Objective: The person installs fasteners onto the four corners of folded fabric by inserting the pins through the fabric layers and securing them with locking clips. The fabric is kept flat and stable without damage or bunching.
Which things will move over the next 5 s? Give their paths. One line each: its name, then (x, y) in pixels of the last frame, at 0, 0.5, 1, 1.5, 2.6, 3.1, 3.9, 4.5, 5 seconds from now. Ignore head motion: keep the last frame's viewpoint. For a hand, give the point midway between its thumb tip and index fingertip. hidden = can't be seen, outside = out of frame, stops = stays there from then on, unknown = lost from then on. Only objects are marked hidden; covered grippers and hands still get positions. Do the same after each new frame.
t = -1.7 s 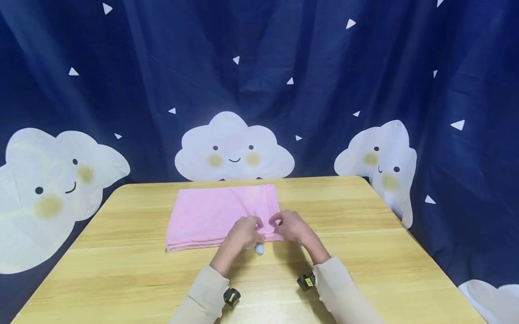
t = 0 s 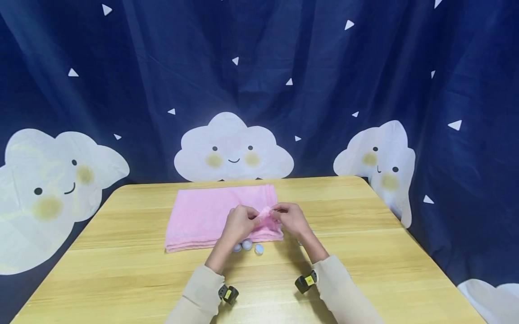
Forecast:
small fastener pin: hidden hidden (298, 229) (296, 228) (269, 215) (268, 215) (268, 217) hidden hidden
right hand: (269, 213) (276, 207) (297, 220) (298, 232) (267, 219) stops

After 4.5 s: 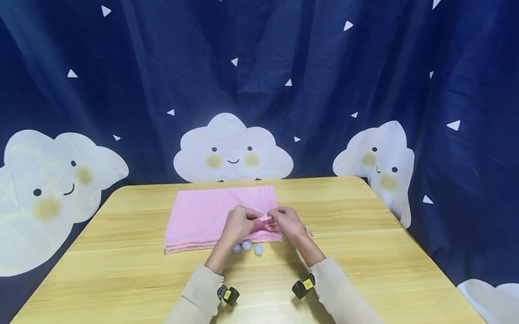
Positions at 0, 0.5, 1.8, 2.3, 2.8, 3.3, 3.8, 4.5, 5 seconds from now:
pale blue locking clip: (259, 249) (259, 249) (260, 250) (260, 232) (260, 214) (257, 208) (258, 208) (262, 208) (264, 211)
left hand: (259, 220) (258, 221) (260, 255) (259, 245) (260, 218) (257, 208) (257, 207) (260, 209) (262, 213)

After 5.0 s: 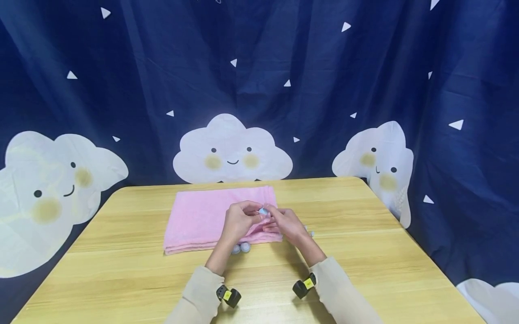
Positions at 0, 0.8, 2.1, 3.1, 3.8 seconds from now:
pale blue locking clip: (264, 212) (264, 213) (235, 193) (221, 197) (221, 197)
left hand: (262, 213) (263, 219) (226, 194) (242, 202) (262, 237)

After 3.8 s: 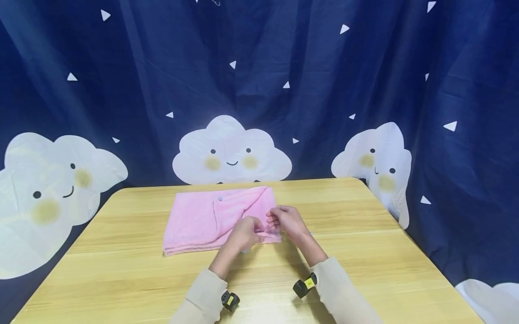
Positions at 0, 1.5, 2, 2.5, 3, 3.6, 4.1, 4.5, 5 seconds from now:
small fastener pin: hidden hidden hidden (304, 229) (303, 228) (288, 215) (270, 216) stops
left hand: (261, 238) (260, 222) (258, 218) stops
right hand: (268, 214) (266, 217) (282, 208) (299, 221) (304, 230) (287, 218) (269, 218) stops

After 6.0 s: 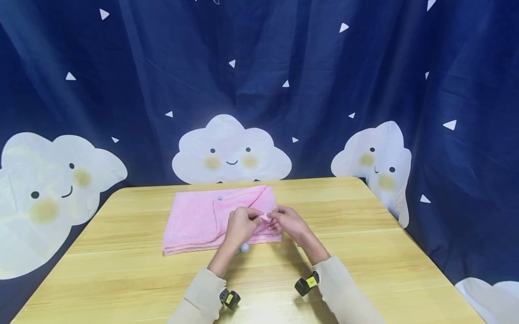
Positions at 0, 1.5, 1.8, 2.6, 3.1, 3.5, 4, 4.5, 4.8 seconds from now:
pale blue locking clip: (245, 248) (245, 248) (245, 248) (245, 248) (244, 249) (244, 248) (255, 220) (255, 209) (256, 208)
left hand: (261, 218) (261, 222) (260, 219) (247, 243) (246, 248) (247, 246) (255, 224) (255, 208) (255, 207)

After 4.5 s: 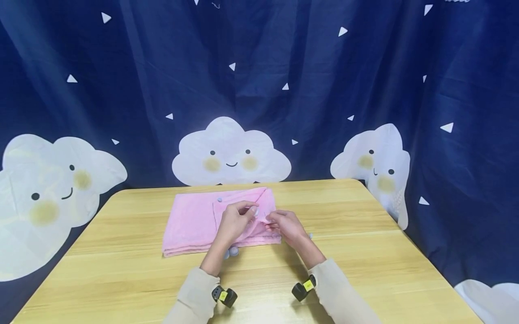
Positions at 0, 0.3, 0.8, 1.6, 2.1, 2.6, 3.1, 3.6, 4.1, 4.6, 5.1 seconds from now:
pale blue locking clip: (255, 211) (256, 210) (259, 211) (260, 210) (262, 211) (263, 213) (265, 214) (266, 214) (256, 208) (231, 192) (227, 199)
left hand: (255, 209) (255, 208) (257, 209) (259, 209) (261, 211) (262, 212) (262, 215) (263, 222) (252, 216) (226, 199) (221, 202)

